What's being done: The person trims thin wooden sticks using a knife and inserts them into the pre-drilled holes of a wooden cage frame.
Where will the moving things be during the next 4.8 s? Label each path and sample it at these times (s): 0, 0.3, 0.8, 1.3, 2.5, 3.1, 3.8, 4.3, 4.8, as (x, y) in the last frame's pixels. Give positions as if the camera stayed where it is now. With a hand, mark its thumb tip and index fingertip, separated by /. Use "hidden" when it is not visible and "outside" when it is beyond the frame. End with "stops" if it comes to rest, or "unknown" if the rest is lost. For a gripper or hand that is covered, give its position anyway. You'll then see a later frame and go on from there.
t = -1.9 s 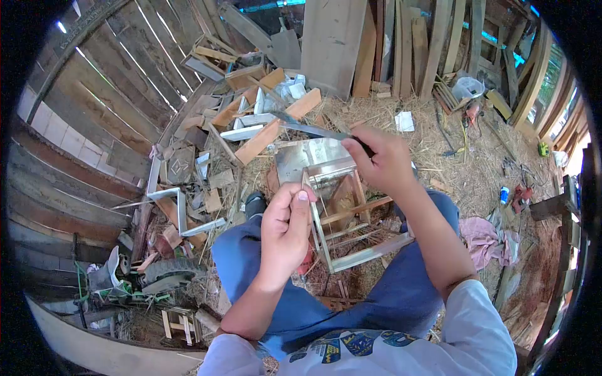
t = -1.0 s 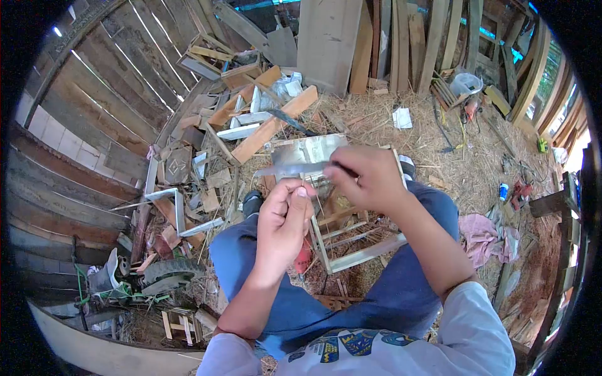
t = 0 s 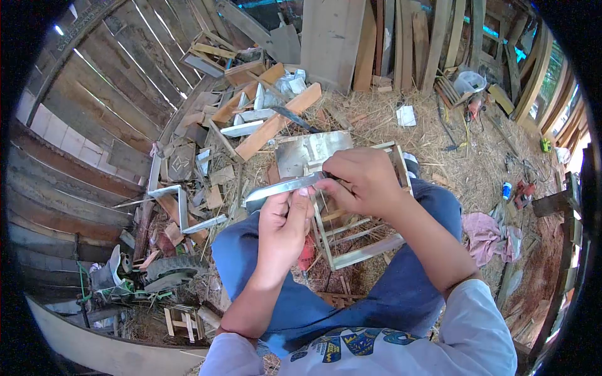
knife with black handle: (295, 184) (334, 120) (323, 134) (294, 185) (305, 169) (301, 182) (298, 182) (331, 127) (316, 144)
right hand: (320, 185)/(335, 178) (348, 135)/(357, 135) (337, 145)/(350, 146) (322, 184)/(336, 177) (327, 172)/(340, 169) (326, 185)/(343, 178) (322, 185)/(337, 179) (347, 140)/(361, 140) (329, 163)/(345, 162)

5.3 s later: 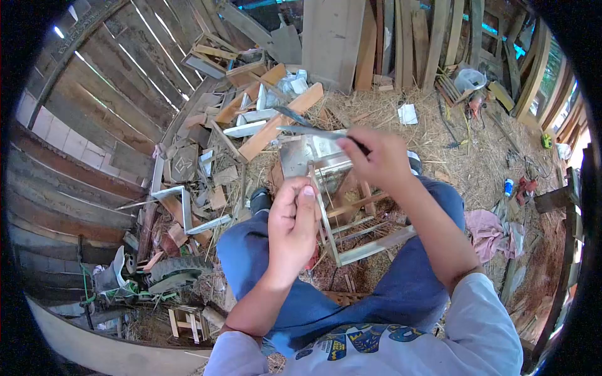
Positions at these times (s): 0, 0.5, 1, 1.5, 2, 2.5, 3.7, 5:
knife with black handle: (324, 134) (331, 129) (336, 122) (332, 121) (330, 125) (316, 158) (308, 176) (324, 141)
thin wooden stick: (309, 180) (311, 181) (315, 178) (321, 173) (329, 174) (313, 170) (312, 176) (328, 177)
left hand: (310, 188)/(315, 191) (311, 187)/(316, 187) (314, 183)/(317, 186) (315, 179)/(327, 189) (325, 179)/(333, 186) (311, 175)/(318, 181) (310, 181)/(319, 189) (323, 184)/(334, 191)
right hand: (340, 143)/(353, 145) (344, 145)/(356, 145) (349, 137)/(358, 143) (333, 159)/(331, 157) (333, 168)/(336, 165) (338, 163)/(344, 161) (333, 177)/(341, 169) (332, 165)/(331, 164)

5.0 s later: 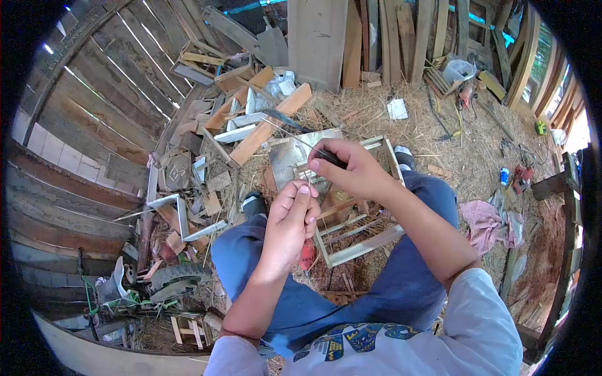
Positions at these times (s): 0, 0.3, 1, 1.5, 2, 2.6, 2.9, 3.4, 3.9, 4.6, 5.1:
knife with black handle: (303, 143) (314, 126) (283, 174) (284, 167) (288, 170) (298, 143) (290, 162) (286, 173) (281, 180) (289, 164) (290, 160)
thin wooden stick: (309, 180) (318, 175) (291, 173) (285, 172) (291, 176) (289, 173) (287, 174) (288, 177) stops
left hand: (304, 186)/(316, 193) (312, 186)/(322, 193) (288, 182)/(299, 181) (284, 181)/(294, 185) (290, 185)/(300, 187) (287, 182)/(294, 184) (286, 184)/(293, 186) (287, 181)/(294, 184) (284, 183)/(293, 187) (288, 186)/(295, 189) (287, 189)/(293, 194)
right hand: (312, 167)/(312, 166) (320, 155)/(322, 154) (308, 177)/(315, 169) (306, 168)/(315, 163) (314, 168)/(322, 160) (317, 152)/(328, 147) (313, 160)/(325, 155) (309, 177)/(318, 170) (304, 181)/(314, 174) (311, 169)/(321, 161) (311, 166)/(321, 159)

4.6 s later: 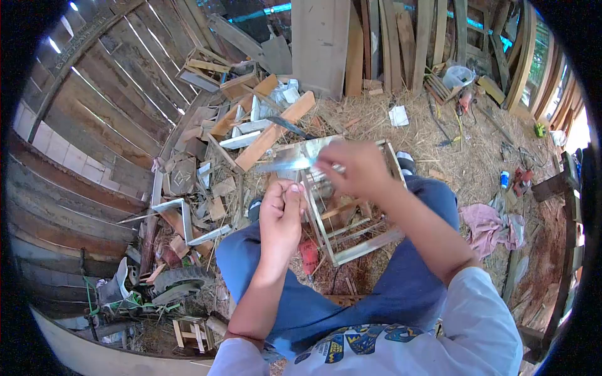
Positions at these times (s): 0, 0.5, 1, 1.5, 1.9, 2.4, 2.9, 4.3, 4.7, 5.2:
knife with black handle: (297, 164) (298, 161) (293, 176) (294, 174) (291, 176) (290, 182) (300, 155) (296, 169) (298, 169) (295, 174)
right hand: (317, 169)/(327, 162) (318, 166)/(326, 160) (317, 178)/(322, 173) (316, 178)/(323, 170) (314, 180)/(320, 173) (311, 182)/(319, 173) (317, 168)/(324, 164) (313, 177)/(322, 171) (315, 173)/(323, 167) (314, 179)/(325, 173)

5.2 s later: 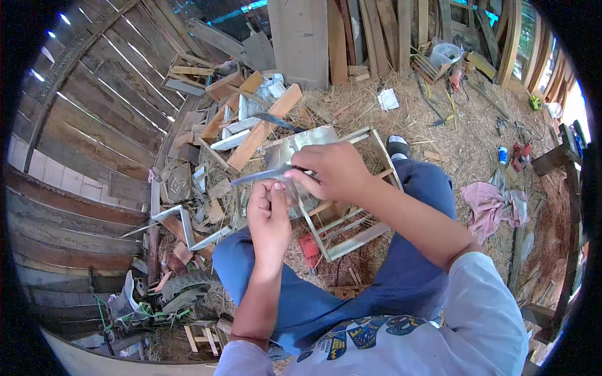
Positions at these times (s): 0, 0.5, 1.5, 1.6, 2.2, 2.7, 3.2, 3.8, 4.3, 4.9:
knife with black handle: (275, 173) (282, 158) (275, 167) (275, 167) (282, 155) (273, 175) (275, 170) (280, 161) (285, 149) (280, 166)
right hand: (294, 176)/(306, 169) (297, 168)/(307, 162) (297, 171)/(307, 164) (297, 170)/(306, 163) (299, 160)/(311, 156) (295, 174)/(306, 167) (295, 170)/(304, 163) (298, 169)/(305, 161) (302, 158)/(311, 154) (297, 169)/(308, 163)

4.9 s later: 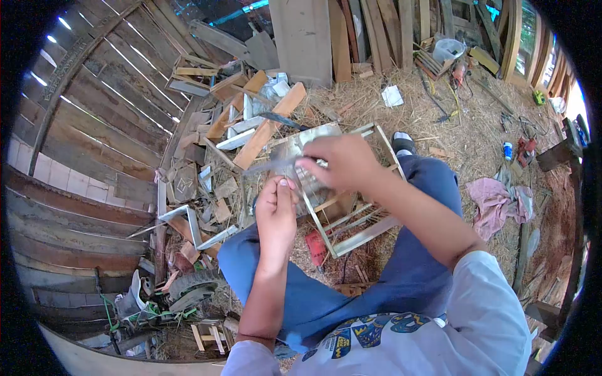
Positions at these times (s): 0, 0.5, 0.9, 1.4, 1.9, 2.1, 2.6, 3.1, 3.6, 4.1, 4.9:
knife with black handle: (284, 163) (281, 166) (289, 153) (311, 125) (333, 89) (341, 93) (362, 75) hidden hidden hidden hidden
thin wooden stick: (285, 173) (284, 172) (285, 174) (284, 173) (272, 162) (285, 167) (276, 157) (232, 167) (211, 162) (224, 165) (290, 159)
wooden cage frame: (347, 191) (347, 191) (347, 191) (347, 191) (347, 191) (347, 191) (342, 191) (315, 167) (297, 173) (315, 176) (335, 194)
left hand: (283, 178)/(292, 185) (284, 181)/(293, 186) (284, 182)/(294, 190) (283, 183)/(293, 191) (273, 169)/(277, 176) (301, 175)/(290, 187) (295, 168)/(286, 178) (246, 171)/(248, 181) (229, 168)/(229, 178) (243, 172)/(241, 181) (296, 166)/(283, 164)
right hand: (301, 166)/(312, 159) (300, 169)/(308, 161) (305, 157)/(313, 151) (323, 125)/(330, 124) (346, 101)/(349, 103) (349, 102)/(354, 102) (371, 89)/(375, 88) (375, 156)/(374, 155) (362, 185)/(365, 183) (374, 182)/(373, 178) (303, 137)/(303, 133)

